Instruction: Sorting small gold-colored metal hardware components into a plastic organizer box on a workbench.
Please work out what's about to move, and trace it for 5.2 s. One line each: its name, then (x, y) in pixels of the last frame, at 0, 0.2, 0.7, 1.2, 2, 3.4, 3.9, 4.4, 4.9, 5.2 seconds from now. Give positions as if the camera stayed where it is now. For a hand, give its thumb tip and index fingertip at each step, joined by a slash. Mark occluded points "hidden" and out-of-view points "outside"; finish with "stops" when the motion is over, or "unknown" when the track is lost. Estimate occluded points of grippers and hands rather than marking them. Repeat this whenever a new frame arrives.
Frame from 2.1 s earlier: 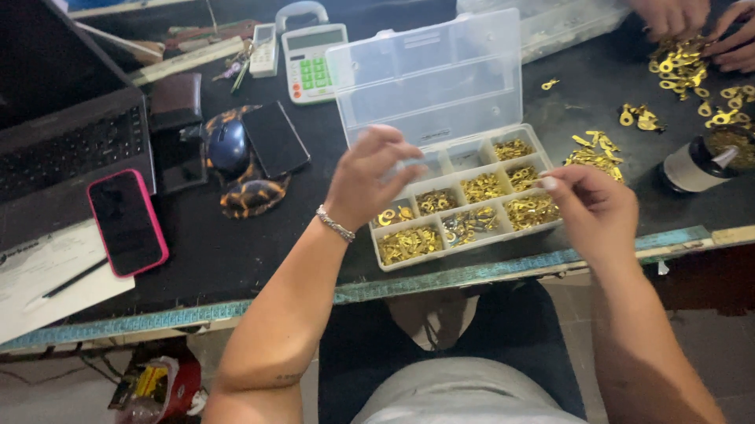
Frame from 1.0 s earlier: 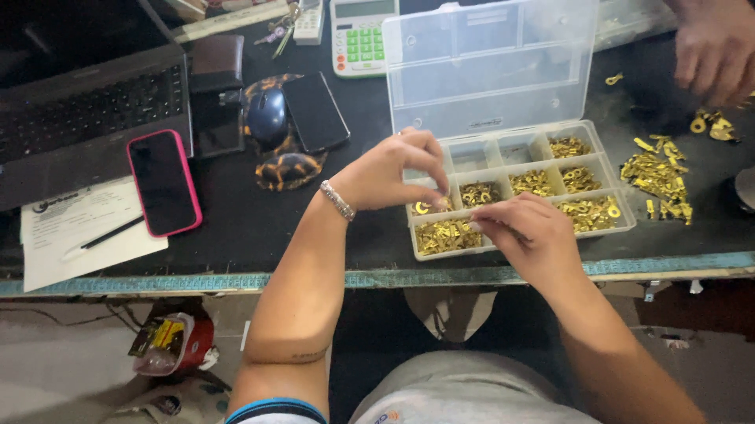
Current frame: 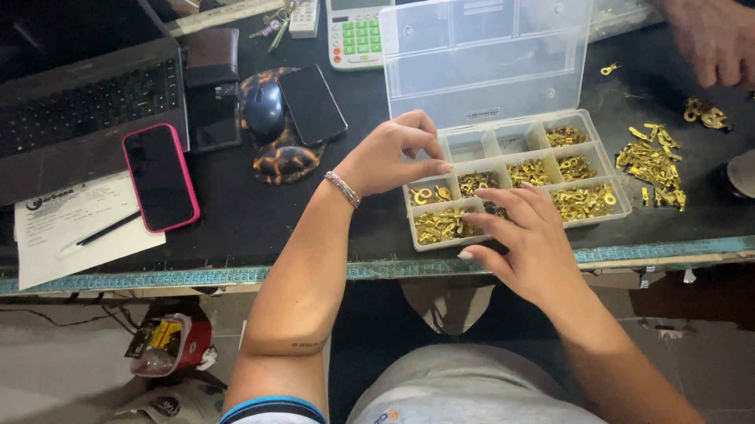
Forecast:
small gold metal terminals: hidden hidden hidden hidden (650, 195) (506, 202) (483, 190) (470, 201) stops
left hand: (450, 169)/(443, 163) (451, 168)/(445, 161) (449, 174)/(443, 173) (446, 172)/(441, 170) (445, 171)/(439, 173) (502, 222)/(512, 195) (479, 196)/(478, 190) (461, 204)/(465, 196) (461, 206)/(455, 205) (464, 201)/(457, 201)
right hand: (462, 252)/(465, 217) (452, 272)/(456, 221) (671, 221)/(713, 200) (660, 196)/(663, 194) (646, 196)/(657, 188) (521, 211)/(525, 203) (489, 190)/(494, 186) (481, 203)/(481, 197) stops

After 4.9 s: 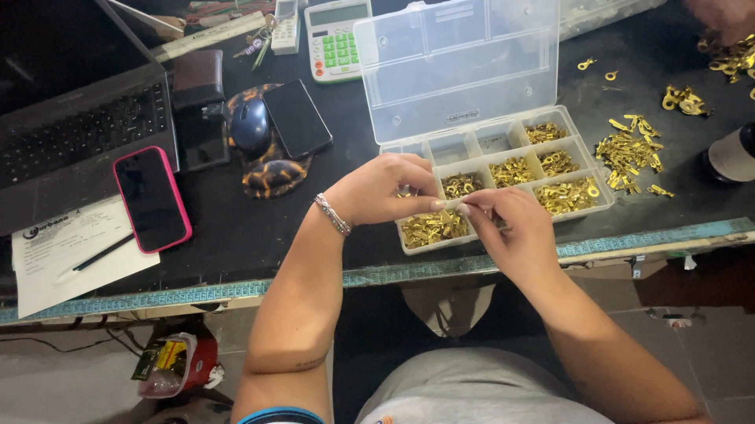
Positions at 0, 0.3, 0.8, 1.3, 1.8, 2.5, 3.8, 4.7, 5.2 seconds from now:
mate cup with metal straw: (733, 157) (733, 157) (733, 157) (733, 157) (733, 157) (665, 280) (689, 389) (714, 384) outside
small gold metal terminals: (453, 205) (453, 204) (463, 214) (462, 218) hidden hidden hidden hidden hidden
left hand: (445, 209)/(440, 208) (447, 204)/(442, 204) (439, 212)/(424, 212) (444, 193)/(426, 193) (433, 180)/(433, 170) (423, 179)/(423, 175) stops
right hand: (464, 206)/(464, 199) (459, 207)/(462, 202) (460, 212)/(459, 205) (464, 223)/(462, 211) outside (668, 309)/outside outside outside outside

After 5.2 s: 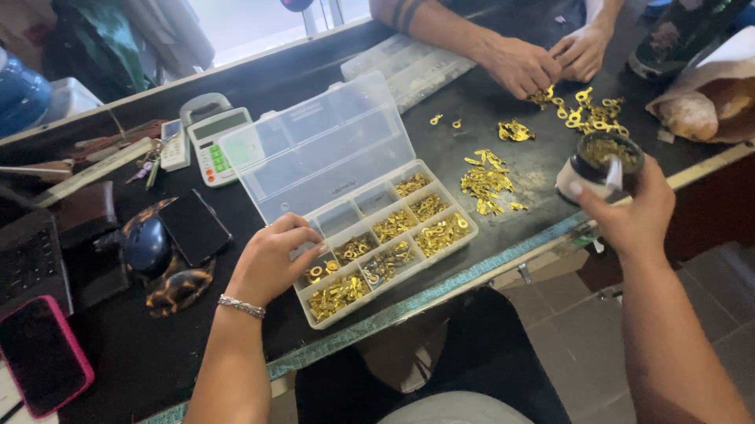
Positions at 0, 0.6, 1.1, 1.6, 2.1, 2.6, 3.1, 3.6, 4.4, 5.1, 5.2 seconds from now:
mate cup with metal straw: (598, 168) (588, 150) stops
pinch of gold metal terminals: hidden hidden hidden hidden hidden (484, 189) (486, 192) (493, 185) (339, 262) (371, 274) (367, 279)
left hand: (319, 249)/(319, 246) (320, 246)/(319, 245) (320, 248)/(321, 245) (311, 244)/(313, 244) (314, 245)/(314, 248) (312, 244)/(312, 248) (316, 242)/(317, 243) (317, 244)/(317, 242) (350, 275)/(336, 251) (283, 289)/(282, 281) (285, 289)/(285, 284)
right hand: (577, 185)/(614, 155) (590, 176)/(630, 153) (460, 193)/(461, 177) (474, 184)/(468, 177) (482, 173)/(477, 170) (490, 186)/(485, 183) (488, 187)/(486, 183) (496, 181)/(499, 186) (348, 248)/(348, 249) (386, 278)/(377, 269) (378, 283)/(367, 278)

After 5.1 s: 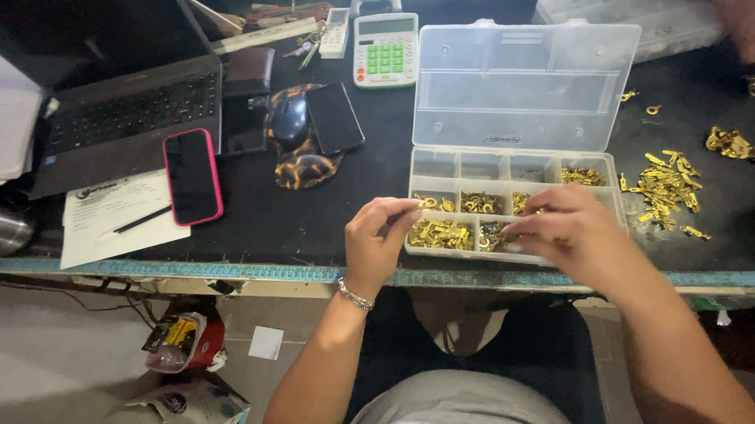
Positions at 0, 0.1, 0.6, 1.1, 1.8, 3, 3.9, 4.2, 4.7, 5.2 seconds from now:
pinch of gold metal terminals: (500, 237) (492, 240) (482, 230) hidden hidden hidden hidden hidden hidden hidden
handful of gold metal terminals: hidden hidden hidden hidden hidden (658, 201) (713, 188) (709, 221) (596, 216) (561, 217)
left hand: (415, 214)/(417, 206) (417, 215)/(419, 209) (421, 218)/(420, 209) (433, 233)/(428, 224) (452, 252)/(452, 238) (483, 252)/(486, 244) (517, 170)/(508, 174) (516, 179)/(513, 186) (565, 238)/(585, 213) (546, 207)/(562, 212)
right hand: (514, 248)/(509, 235) (501, 249)/(491, 239) (494, 234)/(487, 226) (538, 214)/(535, 210) (679, 198)/(696, 166) (665, 195)/(664, 189) (732, 177)/(716, 173) (729, 211)/(714, 187) (618, 202)/(603, 168) (578, 193)/(554, 167)

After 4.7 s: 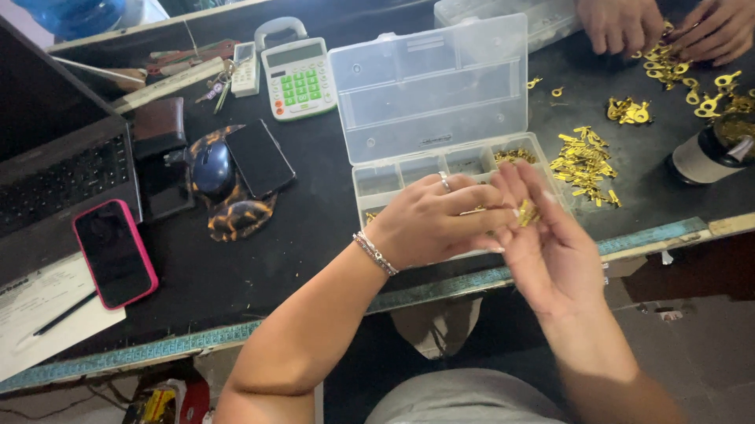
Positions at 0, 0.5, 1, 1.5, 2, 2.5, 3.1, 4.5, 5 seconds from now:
handful of gold metal terminals: (526, 213) (498, 218) (484, 213) (492, 217) (485, 213) (476, 209) (414, 246) hidden hidden
small gold metal terminal: hidden hidden hidden hidden hidden hidden hidden (595, 170) (613, 162)
left hand: (500, 246)/(513, 217) (481, 213)/(496, 216) (471, 201)/(475, 211) (430, 242)/(427, 229) (409, 239)/(405, 230) (471, 227)/(460, 203) (402, 259)/(413, 244) (421, 177)/(417, 182) (430, 183)/(424, 186)
right hand: (543, 196)/(523, 166) (507, 193)/(480, 172) (484, 205)/(455, 178) (502, 211)/(486, 179) (431, 236)/(413, 201) (493, 201)/(478, 171) (461, 222)/(435, 196) (599, 174)/(598, 165) (622, 163)/(622, 164)

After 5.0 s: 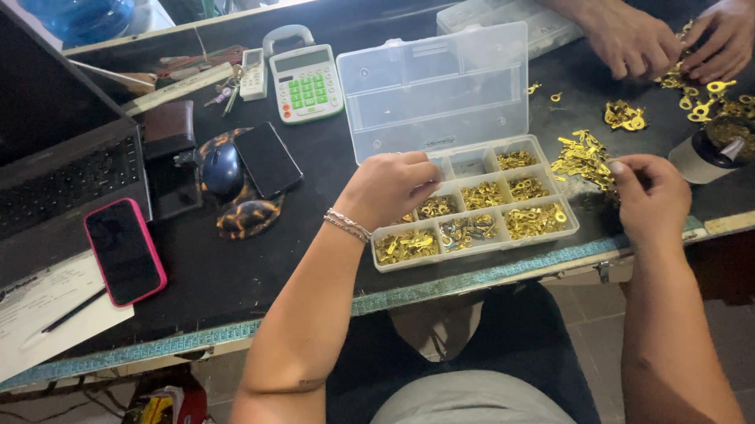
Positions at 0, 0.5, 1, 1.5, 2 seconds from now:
small gold metal terminal: (610, 164) (481, 227) (438, 227) hidden hidden
left hand: (435, 182)/(429, 185) (455, 182)/(449, 182) (426, 152)/(427, 153) (427, 153)/(422, 161) (437, 177)/(424, 181)
right hand: (619, 165)/(619, 166) (490, 230)/(484, 227) (440, 232)/(434, 218) (480, 203)/(474, 197) (566, 177)/(572, 155)

